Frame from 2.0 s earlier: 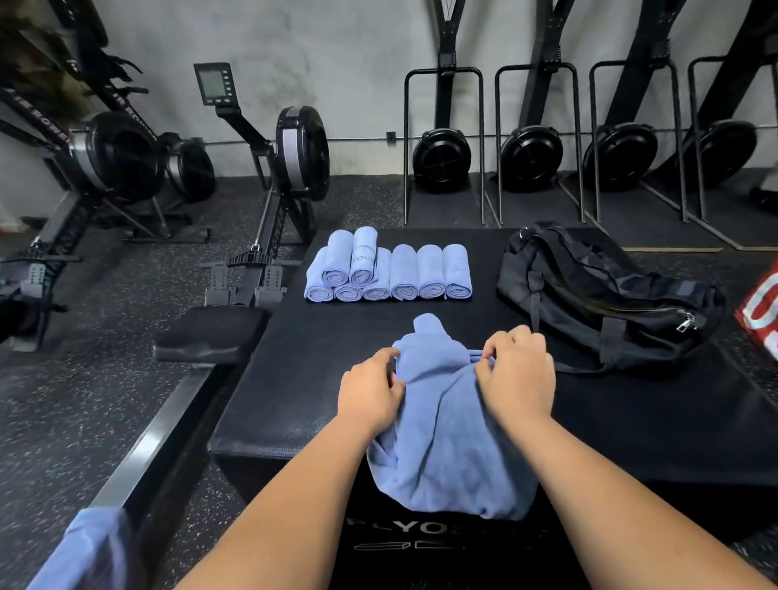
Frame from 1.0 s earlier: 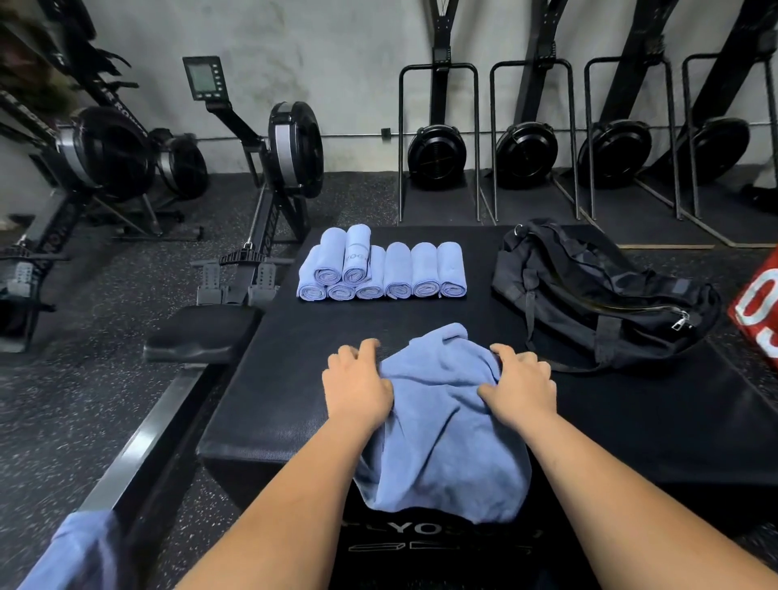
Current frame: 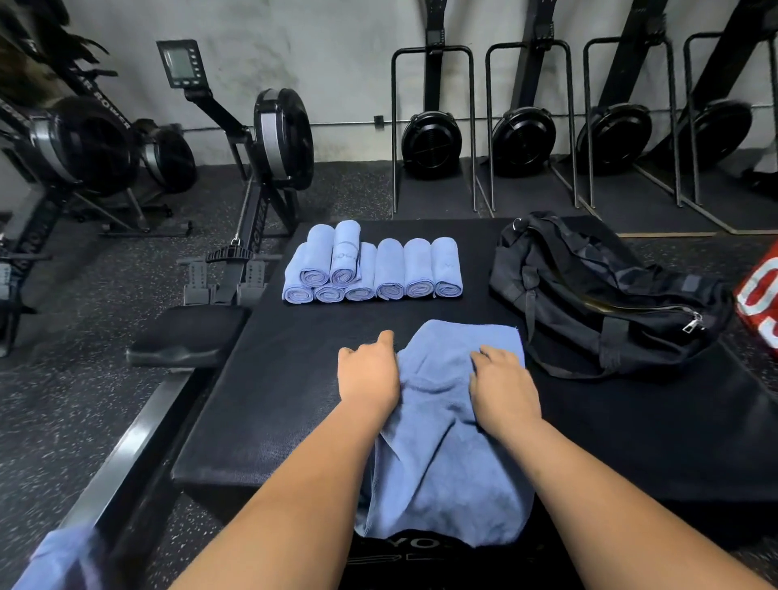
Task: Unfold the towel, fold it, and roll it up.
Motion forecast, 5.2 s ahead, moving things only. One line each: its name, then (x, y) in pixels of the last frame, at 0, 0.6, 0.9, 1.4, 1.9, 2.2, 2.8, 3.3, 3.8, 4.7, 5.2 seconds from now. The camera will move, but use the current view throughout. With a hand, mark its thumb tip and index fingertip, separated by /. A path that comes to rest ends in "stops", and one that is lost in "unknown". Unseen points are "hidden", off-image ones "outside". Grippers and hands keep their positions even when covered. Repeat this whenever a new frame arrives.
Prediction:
light blue towel: (445, 435) (430, 434) (429, 427) (436, 425) (433, 423) (436, 419) (438, 435) (438, 391) (434, 378) (430, 370) (431, 384)
left hand: (377, 360)/(388, 344) (402, 353)/(400, 357) (357, 302)/(356, 300) (406, 361)/(387, 330) (409, 358)/(384, 324) (400, 392)/(389, 354) (385, 515)/(380, 483) (367, 395)/(362, 372) (369, 424)/(370, 402) (359, 368)/(355, 377) (372, 438)/(367, 413)
right hand: (485, 381)/(478, 361) (452, 357)/(460, 337) (456, 358)/(464, 341) (449, 348)/(460, 322) (447, 341)/(463, 319) (469, 382)/(477, 359) (494, 528)/(495, 488) (520, 396)/(513, 373) (481, 409)/(478, 404) (500, 373)/(501, 377) (469, 448)/(474, 423)

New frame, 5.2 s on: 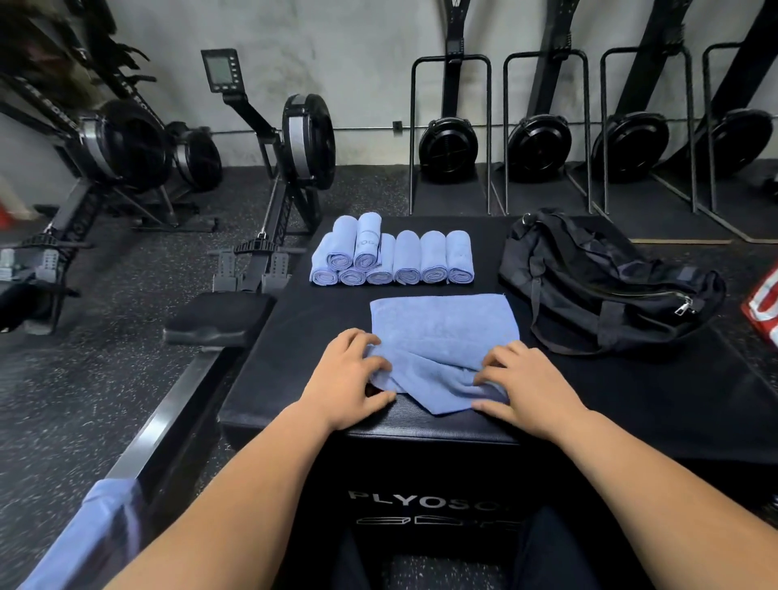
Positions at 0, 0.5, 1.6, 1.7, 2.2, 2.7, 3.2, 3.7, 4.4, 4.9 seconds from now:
light blue towel: (442, 350) (441, 354) (443, 353) (441, 353) (441, 354) (438, 362) (438, 364) (439, 361) (440, 341) (450, 246)
left hand: (389, 395)/(386, 374) (370, 342)/(366, 353) (378, 336)/(380, 326) (382, 337)/(382, 330) (367, 306)/(368, 308) (368, 311)/(371, 311) (372, 307)/(372, 307) (370, 305)/(369, 308) (365, 284)/(358, 285) (328, 171)/(322, 174)
right hand: (475, 405)/(480, 386) (498, 344)/(509, 345) (513, 348)/(511, 336) (513, 358)/(507, 341) (512, 302)/(512, 296) (504, 309)/(506, 305) (503, 306)/(506, 305) (504, 299)/(503, 303) (511, 282)/(517, 278) (578, 165)/(587, 162)

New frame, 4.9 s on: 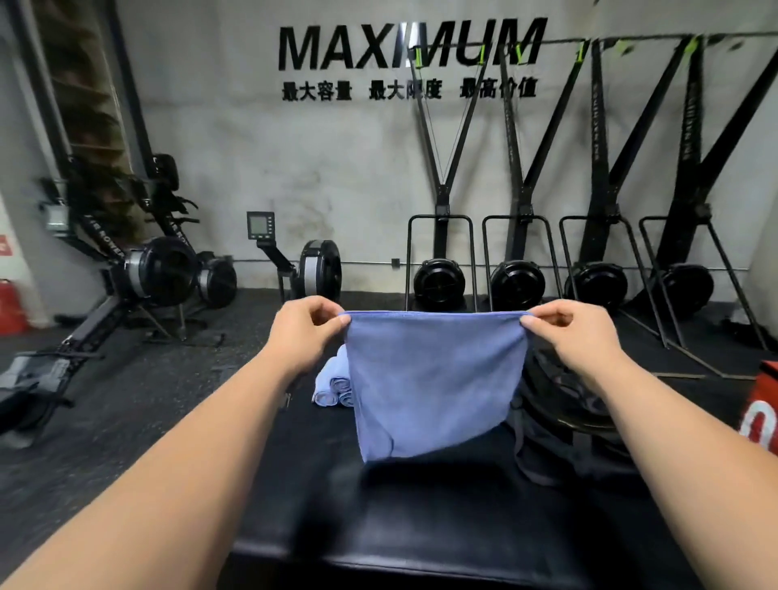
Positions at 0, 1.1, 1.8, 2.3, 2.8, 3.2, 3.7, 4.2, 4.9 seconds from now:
light blue towel: (434, 380) (428, 376) (426, 540) (429, 514) (427, 499) (427, 490) (428, 488) (426, 494) (432, 497)
left hand: (345, 320)/(341, 323) (332, 307)/(323, 309) (345, 424)/(343, 432) (351, 419)/(353, 417) (405, 471)/(386, 446) (399, 464)/(387, 443) (381, 525)/(376, 506) (375, 573)/(367, 552) (375, 577)/(367, 550)
right hand: (523, 325)/(529, 324) (535, 304)/(541, 303) (511, 432)/(518, 434) (498, 419)/(501, 424) (448, 467)/(461, 448) (456, 461)/(460, 449) (526, 526)/(517, 521) (508, 558)/(502, 531) (523, 576)/(531, 576)

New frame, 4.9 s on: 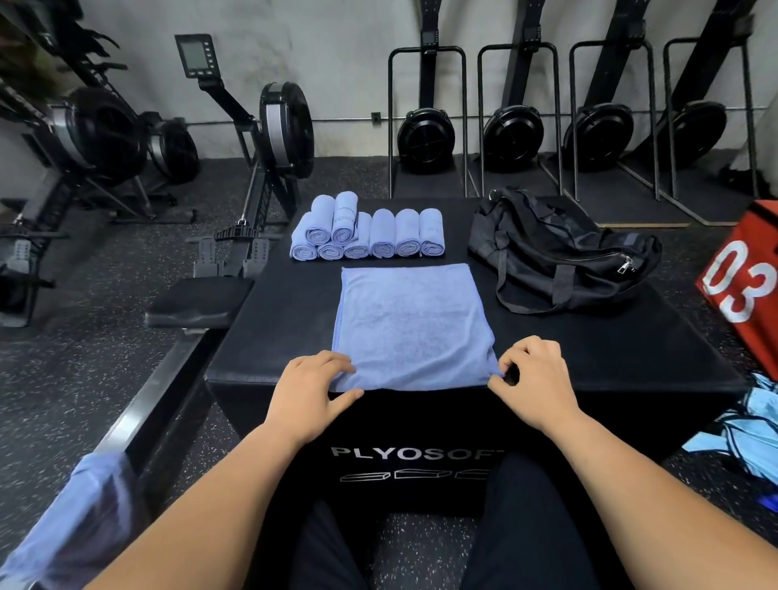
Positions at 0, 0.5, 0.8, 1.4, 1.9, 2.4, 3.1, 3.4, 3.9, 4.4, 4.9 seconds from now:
light blue towel: (413, 326) (412, 327) (411, 329) (409, 332) (411, 334) (408, 320) (413, 329) (412, 324) (412, 314) stops
left hand: (362, 391)/(354, 373) (340, 379)/(328, 390) (322, 371)/(319, 385) (359, 411)/(353, 361) (327, 408)/(336, 384) (323, 364)/(328, 369) (327, 315)/(329, 324) (340, 318)/(334, 311) (347, 312)/(344, 289) (347, 307)/(343, 279) (343, 317)/(330, 282)
right hand: (496, 382)/(504, 381) (493, 379)/(502, 389) (495, 375)/(505, 392) (471, 393)/(479, 352) (494, 400)/(492, 369) (499, 359)/(498, 357) (492, 314)/(492, 317) (477, 317)/(479, 314) (478, 305)/(472, 284) (483, 307)/(479, 285) (478, 314)/(475, 298)

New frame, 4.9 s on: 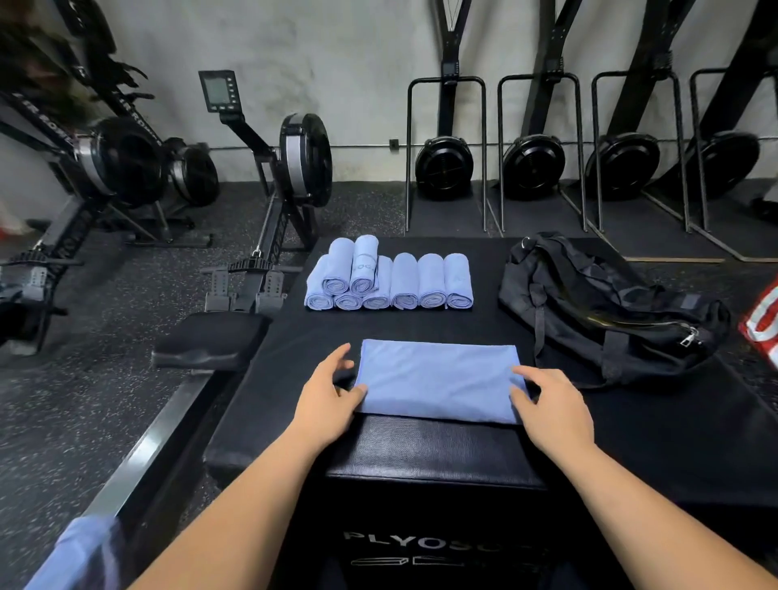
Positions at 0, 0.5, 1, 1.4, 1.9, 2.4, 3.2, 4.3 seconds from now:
light blue towel: (439, 381) (442, 394) (442, 392) (438, 392) (460, 386) (453, 387) (446, 386) (453, 386)
left hand: (361, 388)/(348, 346) (375, 402)/(382, 384) (421, 401)/(398, 359) (418, 401)/(393, 362) (408, 399)/(393, 368) (402, 393)/(390, 366) (424, 433)/(423, 391) (425, 465)/(420, 437)
right hand: (516, 391)/(513, 370) (514, 412)/(514, 398) (466, 398)/(477, 362) (442, 392)/(457, 359) (427, 394)/(442, 359) (422, 383)/(443, 357) (440, 404)/(442, 374) (488, 438)/(494, 436)

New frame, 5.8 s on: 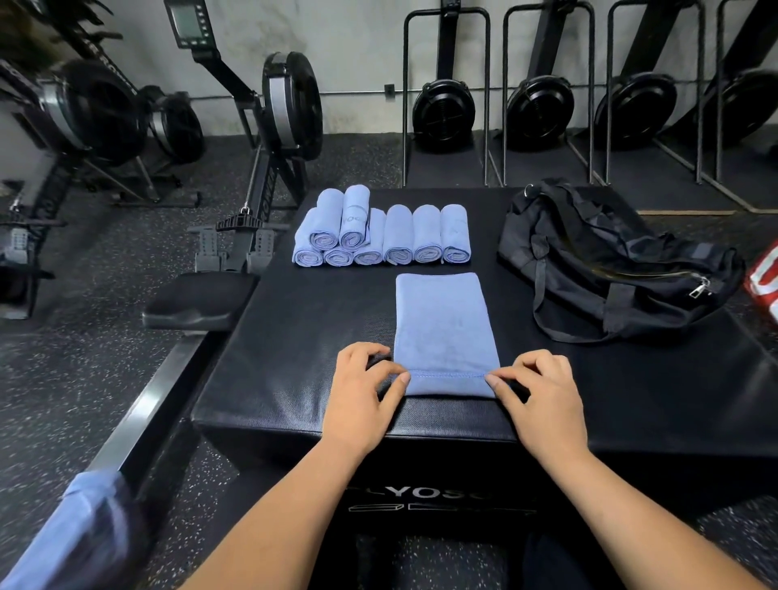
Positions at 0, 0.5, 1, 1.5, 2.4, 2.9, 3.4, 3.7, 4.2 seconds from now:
light blue towel: (444, 337) (446, 335) (445, 337) (446, 336) (441, 338) (444, 344) (444, 340) (443, 339) (443, 354)
left hand: (405, 376)/(404, 375) (403, 388)/(403, 371) (400, 372)/(396, 379) (397, 371)/(400, 366) (397, 372)/(396, 370) (399, 368)/(392, 355) (408, 376)/(396, 352) (401, 367)/(394, 352) (401, 364)/(387, 363)
right hand: (493, 381)/(496, 378) (498, 397)/(496, 380) (493, 376)/(500, 383) (497, 376)/(497, 373) (490, 379)/(493, 369) (495, 374)/(509, 357) (486, 379)/(495, 355) (492, 373)/(497, 354) (491, 370)/(502, 371)

